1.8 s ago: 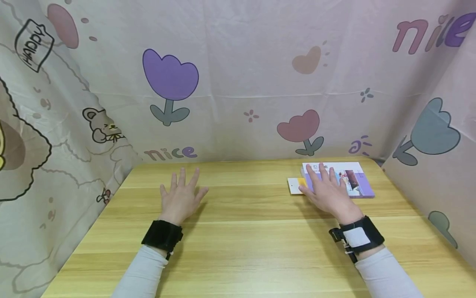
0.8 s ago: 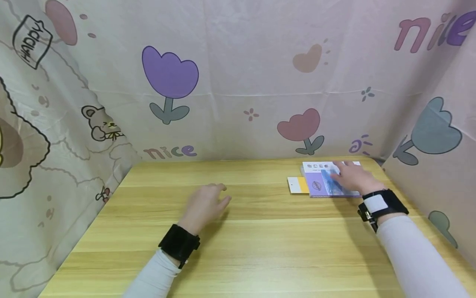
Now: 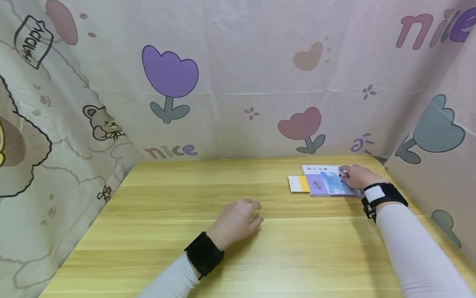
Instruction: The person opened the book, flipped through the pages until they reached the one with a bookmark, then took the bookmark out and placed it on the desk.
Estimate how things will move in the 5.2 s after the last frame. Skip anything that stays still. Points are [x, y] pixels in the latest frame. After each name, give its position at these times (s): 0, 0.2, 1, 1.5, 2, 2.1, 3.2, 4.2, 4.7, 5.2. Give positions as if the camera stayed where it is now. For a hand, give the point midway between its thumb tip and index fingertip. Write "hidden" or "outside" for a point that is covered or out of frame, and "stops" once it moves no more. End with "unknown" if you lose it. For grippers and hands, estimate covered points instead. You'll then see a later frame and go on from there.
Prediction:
purple and white paperback book: [337, 181] [335, 181] [318, 184] [302, 189] [285, 196] [281, 198] [261, 217] [260, 220] [266, 223] [268, 224]
left hand: [256, 217] [257, 219] [260, 223] [259, 224] [253, 221] [251, 220] [236, 210] [240, 213] [247, 219] [251, 222]
right hand: [338, 175] [336, 177] [319, 179] [304, 183] [286, 190] [283, 193] [278, 227] [277, 233] [285, 228] [288, 225]

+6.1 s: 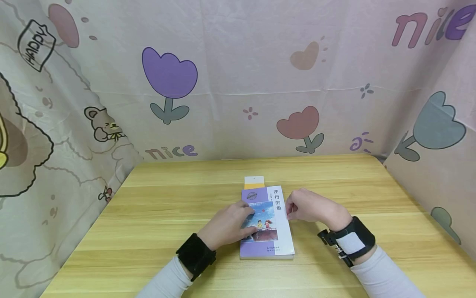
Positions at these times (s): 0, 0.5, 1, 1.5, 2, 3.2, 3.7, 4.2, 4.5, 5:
purple and white paperback book: [266, 222] [265, 221] [264, 221] [264, 221] [263, 221] [262, 223] [261, 223] [256, 222] [253, 221] [248, 221]
left hand: [251, 224] [248, 219] [251, 212] [254, 206] [253, 200] [248, 190] [238, 192] [229, 193] [224, 194] [227, 203]
right hand: [285, 220] [284, 215] [278, 207] [269, 207] [262, 206] [251, 214] [246, 214] [241, 222] [238, 228] [234, 234]

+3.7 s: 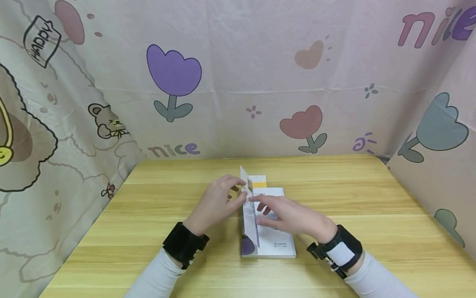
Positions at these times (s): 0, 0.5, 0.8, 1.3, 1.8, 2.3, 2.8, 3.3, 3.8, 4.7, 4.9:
purple and white paperback book: [263, 222] [259, 221] [255, 220] [251, 220] stops
left hand: [241, 191] [232, 191] [227, 192] [229, 201] [230, 208] [232, 213] stops
right hand: [249, 213] [244, 221] [241, 226] [237, 233] [234, 235] [253, 220] [282, 214] [282, 216] [279, 208] stops

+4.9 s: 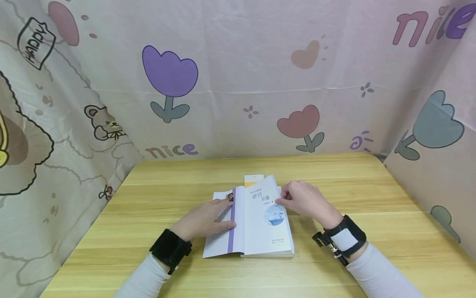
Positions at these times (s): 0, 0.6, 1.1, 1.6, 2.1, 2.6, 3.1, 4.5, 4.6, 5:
purple and white paperback book: [249, 221] [253, 219] [257, 218] stops
right hand: [278, 206] [282, 205] [285, 205] [286, 204] [286, 198] [285, 198] [283, 195] [269, 197] [268, 198] [260, 205]

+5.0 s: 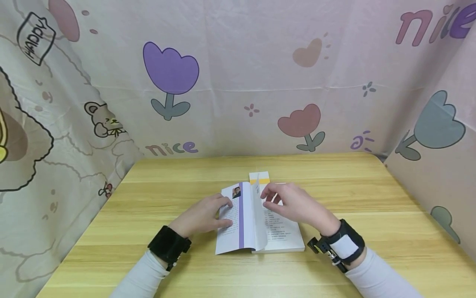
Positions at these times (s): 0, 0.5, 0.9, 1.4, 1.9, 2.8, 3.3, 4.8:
left hand: [227, 218] [227, 217] [226, 215] [223, 214] [218, 211] [214, 206] [210, 202] [230, 215]
right hand: [260, 204] [254, 209] [250, 214] [247, 217] [244, 222] [240, 228] stops

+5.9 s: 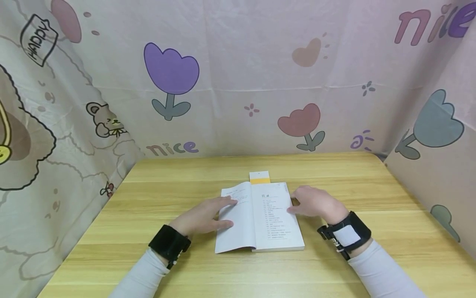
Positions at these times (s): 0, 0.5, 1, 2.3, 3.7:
right hand: [289, 212] [289, 212] [287, 211] [291, 211] [270, 204]

